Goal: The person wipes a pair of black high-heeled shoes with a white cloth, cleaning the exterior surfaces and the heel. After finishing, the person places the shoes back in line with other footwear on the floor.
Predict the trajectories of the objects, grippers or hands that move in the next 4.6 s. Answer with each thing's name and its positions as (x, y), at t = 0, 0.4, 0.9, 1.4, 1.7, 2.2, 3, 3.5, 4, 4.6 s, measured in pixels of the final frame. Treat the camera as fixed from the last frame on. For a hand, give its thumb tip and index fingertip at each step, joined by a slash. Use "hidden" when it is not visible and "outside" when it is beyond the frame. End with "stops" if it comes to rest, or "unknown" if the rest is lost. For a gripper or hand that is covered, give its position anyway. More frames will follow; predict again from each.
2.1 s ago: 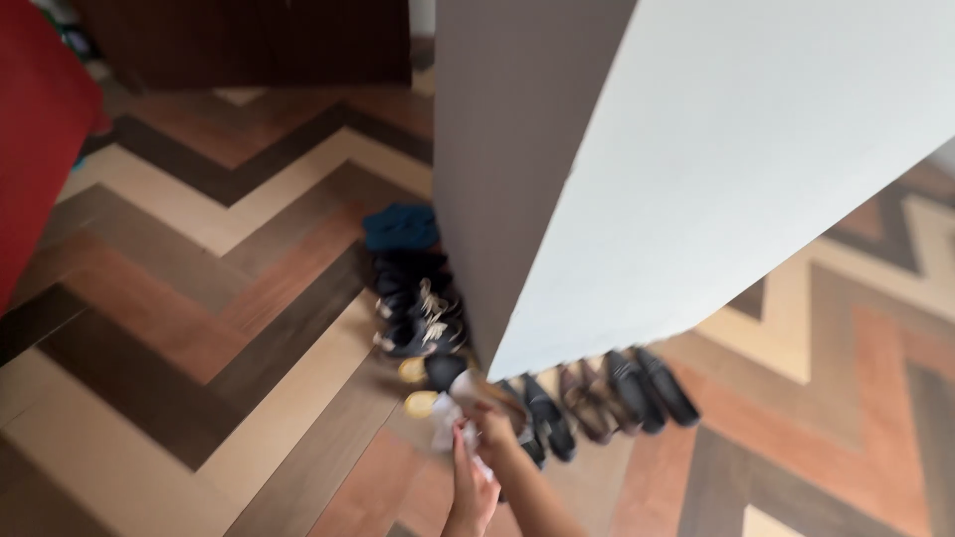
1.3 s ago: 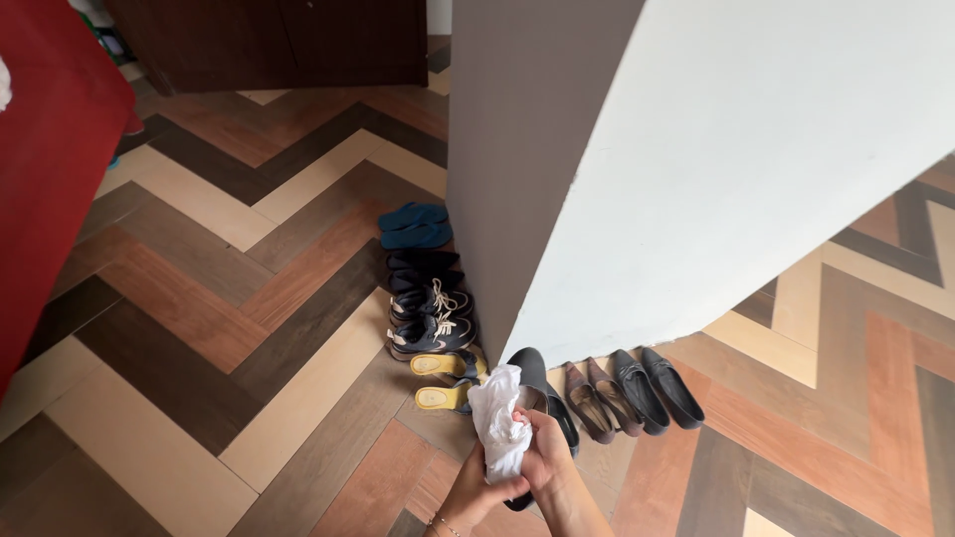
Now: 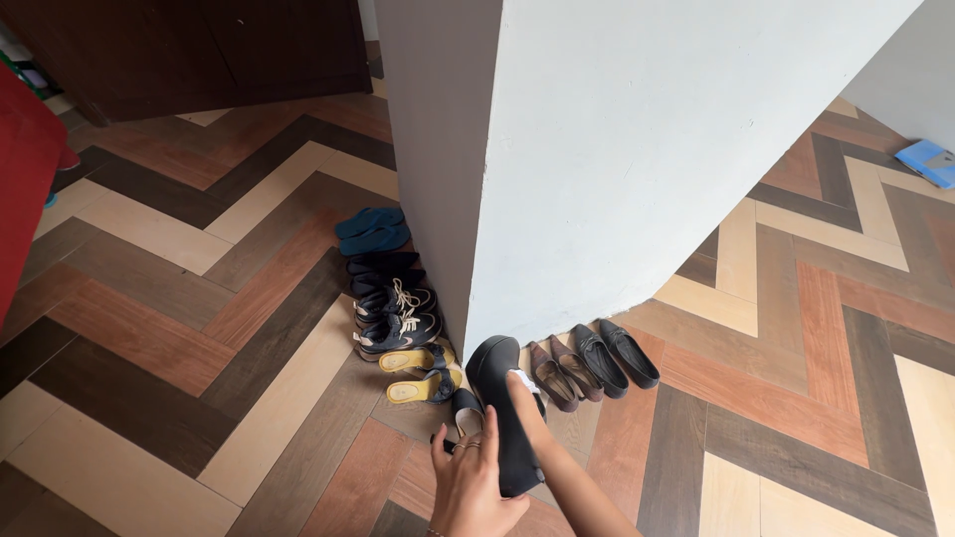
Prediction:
white cloth: (524, 383) (527, 367) (465, 375) (478, 364) (476, 369) (483, 381) (491, 364) (511, 369) (505, 382) (494, 377)
black round-toe high-heeled shoe: (504, 413) (492, 402) (454, 408) (467, 411) (456, 403) (455, 394) (472, 409) (490, 412) (482, 416) (473, 409)
left hand: (515, 493)/(481, 405) (454, 437)/(442, 410) (422, 414)/(443, 394) (437, 415)/(447, 394) (431, 406)/(451, 393) (430, 399)/(451, 384) (448, 423)/(458, 400) (460, 426)/(473, 401) (455, 426)/(470, 406) (450, 422)/(466, 400)
right hand: (503, 380)/(486, 384) (491, 379)/(486, 365) (462, 417)/(462, 371) (456, 382)/(450, 360) (461, 396)/(452, 379) (466, 402)/(454, 383) (459, 382)/(463, 345) (473, 389)/(468, 360) (473, 395)/(468, 371) (472, 402)/(459, 379)

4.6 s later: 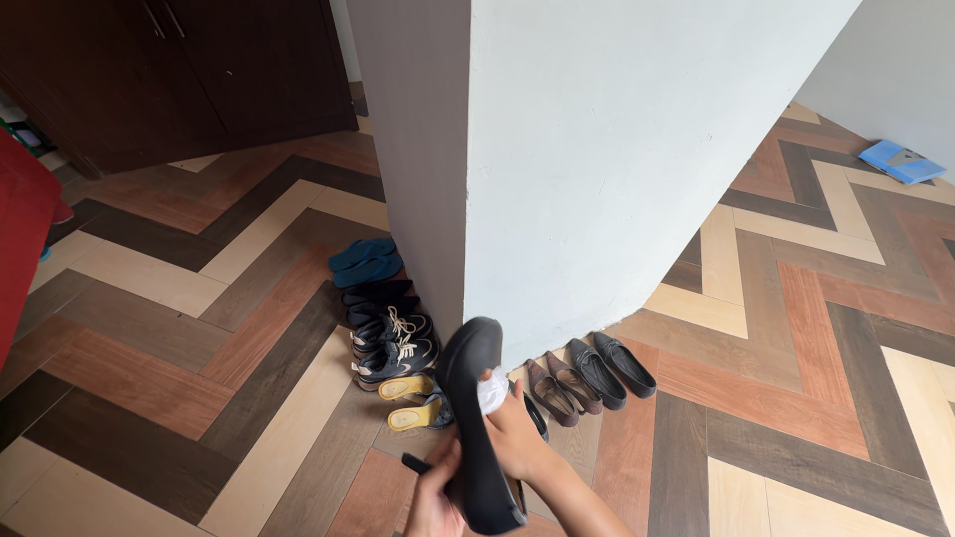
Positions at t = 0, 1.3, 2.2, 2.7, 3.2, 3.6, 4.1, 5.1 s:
white cloth: (492, 391) (499, 369) (495, 421) (509, 469) (506, 467) (515, 453) (507, 477) (538, 394)
black round-toe high-heeled shoe: (475, 425) (473, 406) (469, 396) (477, 397) (474, 398) (480, 399) (480, 388) (493, 406)
left hand: (452, 440)/(467, 416) (458, 430)/(465, 407) (446, 409)/(464, 394) (455, 414)/(472, 394) (448, 415)/(471, 396) (453, 419)/(478, 400) (463, 417)/(477, 380) (479, 438)/(479, 398)
right hand: (472, 417)/(458, 395) (472, 388)/(463, 376) (511, 431)/(482, 411) (505, 460)/(484, 452) (513, 458)/(483, 449) (512, 442)/(486, 439) (499, 470)/(494, 464) (533, 375)/(516, 371)

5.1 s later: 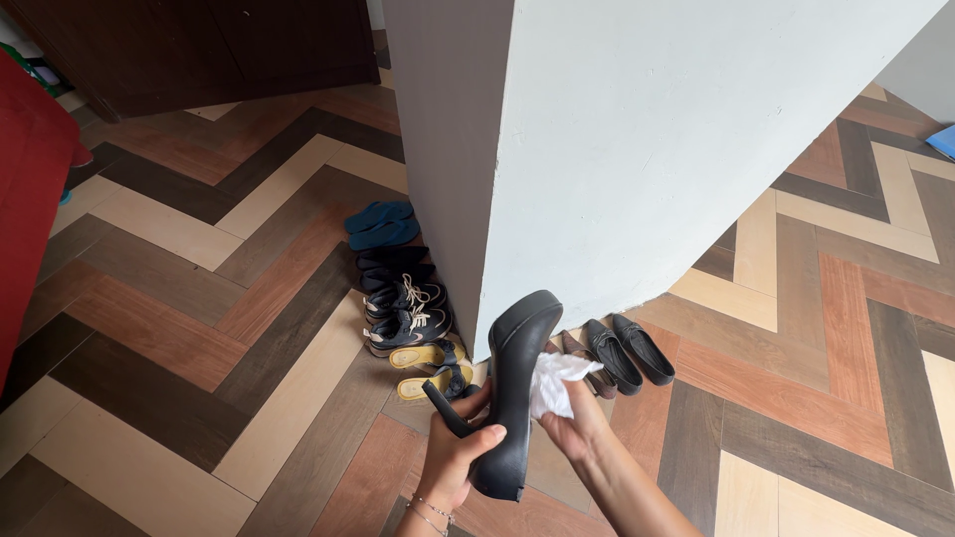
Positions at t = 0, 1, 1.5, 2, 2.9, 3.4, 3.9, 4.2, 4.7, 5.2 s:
white cloth: (557, 383) (541, 380) (526, 389) (525, 394) (512, 406) (550, 371) (533, 440) (538, 429) (519, 432) (486, 461)
black round-toe high-heeled shoe: (510, 395) (507, 411) (507, 420) (508, 425) (515, 390) (497, 393) (477, 361) (498, 368) (443, 422) (452, 445)
left hand: (494, 428)/(495, 385) (470, 400)/(487, 391) (469, 410)/(493, 399) (471, 415)/(494, 399) (481, 386)/(513, 417) (482, 400)/(515, 401) (502, 399)/(510, 400) (513, 403)/(504, 387) (480, 461)/(466, 457) (480, 488)/(458, 475)
right hand: (552, 363)/(535, 358) (537, 384)/(533, 362) (526, 421)/(513, 395) (532, 425)/(516, 402) (511, 436)/(511, 409) (542, 371)/(521, 383) (539, 441)/(534, 412) (536, 425)/(529, 407) (513, 432)/(521, 428) (490, 472)/(490, 454)

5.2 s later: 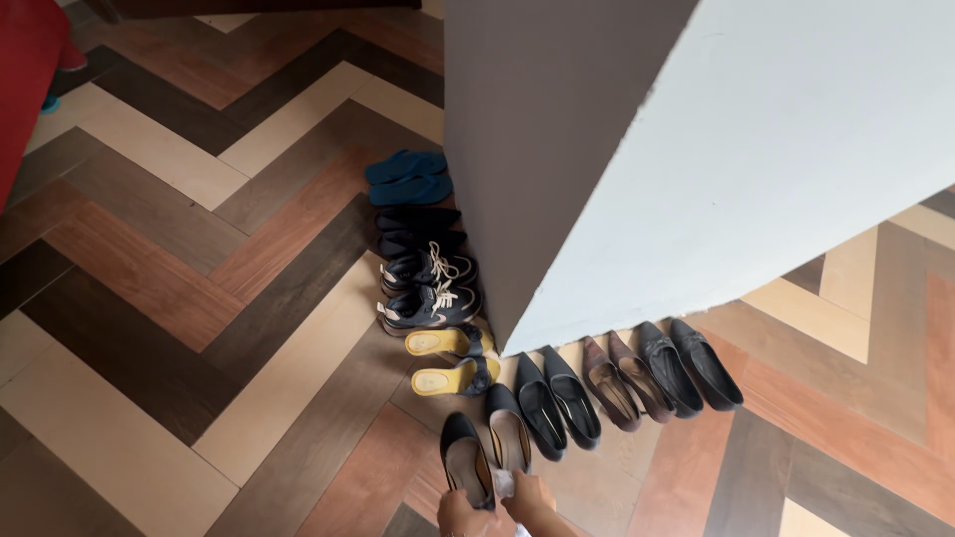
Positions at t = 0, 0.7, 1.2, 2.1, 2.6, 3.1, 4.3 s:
white cloth: (504, 485) (549, 504) (737, 536) (882, 517) (925, 511) outside (804, 385)
black round-toe high-heeled shoe: (466, 459) (507, 426) (676, 428) (785, 408) (822, 423) (919, 350) (740, 352)
black round-toe high-heeled shoe: (507, 434) (565, 436) (908, 498) outside outside outside (796, 330)
left hand: (495, 519)/(470, 495) (535, 521)/(509, 462) outside/(683, 463) outside/(807, 461) outside/(864, 485) outside (802, 393)/(773, 379)
right hand: (509, 499)/(510, 476) (564, 522)/(570, 500) outside (892, 533)/(896, 520) (953, 532)/(945, 513) outside (816, 388)/(801, 379)

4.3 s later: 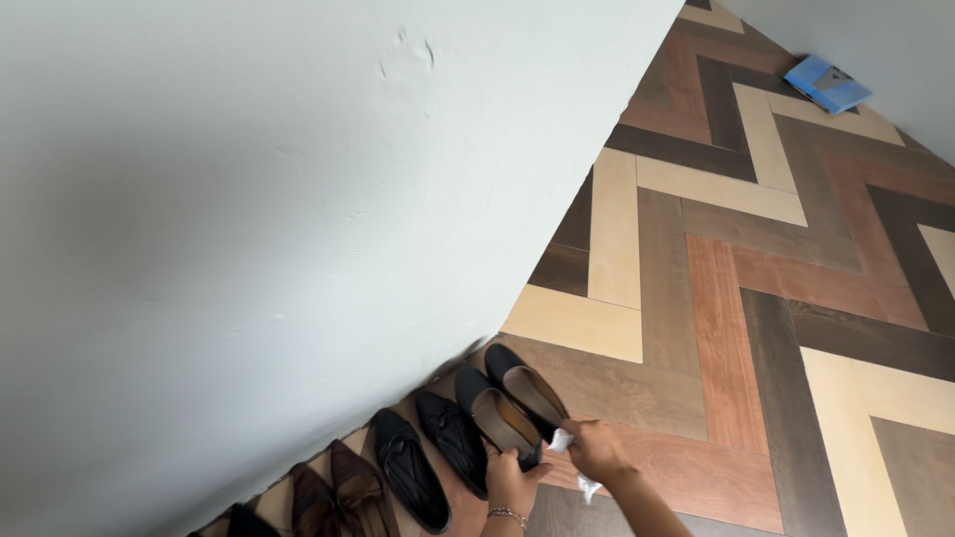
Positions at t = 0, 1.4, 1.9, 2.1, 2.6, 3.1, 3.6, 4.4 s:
white cloth: (564, 443) (536, 422) (512, 406) (511, 401) (532, 386) (514, 385) (458, 457) (467, 441)
black round-toe high-heeled shoe: (497, 416) (490, 398) (492, 400) (492, 395) (509, 384) (499, 377) (508, 373) (508, 373)
black round-toe high-heeled shoe: (528, 389) (518, 370) (522, 371) (523, 366) (537, 353) stops
black loafer: (410, 468) (410, 468) (410, 468) (410, 468) (415, 462) (413, 460) (414, 445) (445, 441)
black loafer: (454, 440) (454, 440) (455, 428) (462, 424) (463, 435) (460, 431) (459, 414) (474, 402)
left hand: (551, 466)/(524, 452) (531, 440)/(511, 454) (522, 476)/(488, 432) (511, 484)/(497, 461) (497, 497)/(497, 499) (495, 493)/(488, 471) (475, 512)/(456, 488) (462, 503)/(449, 478)
right hand: (575, 443)/(562, 433) (551, 424)/(543, 409) (526, 412)/(532, 406) (528, 408)/(529, 403) (548, 391)/(549, 386) (528, 394)/(528, 386) (466, 462)/(468, 457) (473, 447)/(480, 439)

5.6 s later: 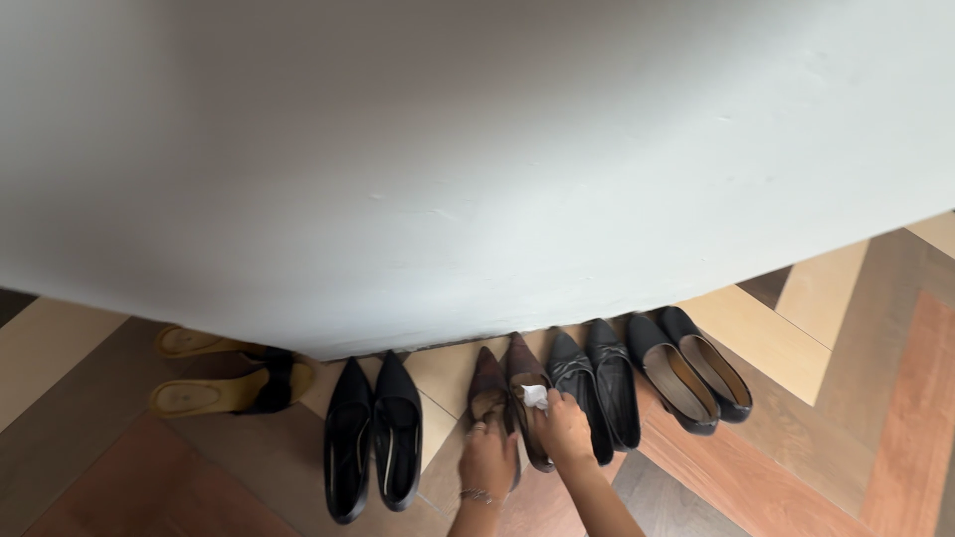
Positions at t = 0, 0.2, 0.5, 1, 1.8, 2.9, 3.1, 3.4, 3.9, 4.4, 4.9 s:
white cloth: (534, 397) (471, 420) (422, 445) (462, 436) (561, 475) (615, 457) (621, 466) (584, 466) (484, 400) (338, 426) (323, 433)
black pointed-toe pump: (349, 439) (349, 439) (354, 428) (402, 423) stops
black pointed-toe pump: (397, 430) (397, 430) (401, 425) (444, 416) stops
left hand: (508, 437)/(493, 427) (414, 440)/(394, 422) (360, 483)/(347, 458) (406, 489)/(391, 454) (485, 456)/(517, 467) (585, 450)/(594, 453) (583, 451)/(593, 456) (554, 448)/(528, 406) (474, 416)/(446, 366) (309, 409)/(282, 372) (271, 352)/(273, 345)
right hand: (534, 408)/(547, 408) (466, 428)/(478, 425) (420, 456)/(433, 449) (474, 444)/(477, 439) (578, 460)/(573, 448) (639, 450)/(624, 438) (641, 458)/(627, 445) (602, 456)/(614, 420) (491, 406)/(506, 356) (363, 430)/(355, 377) (339, 441)/(331, 393)

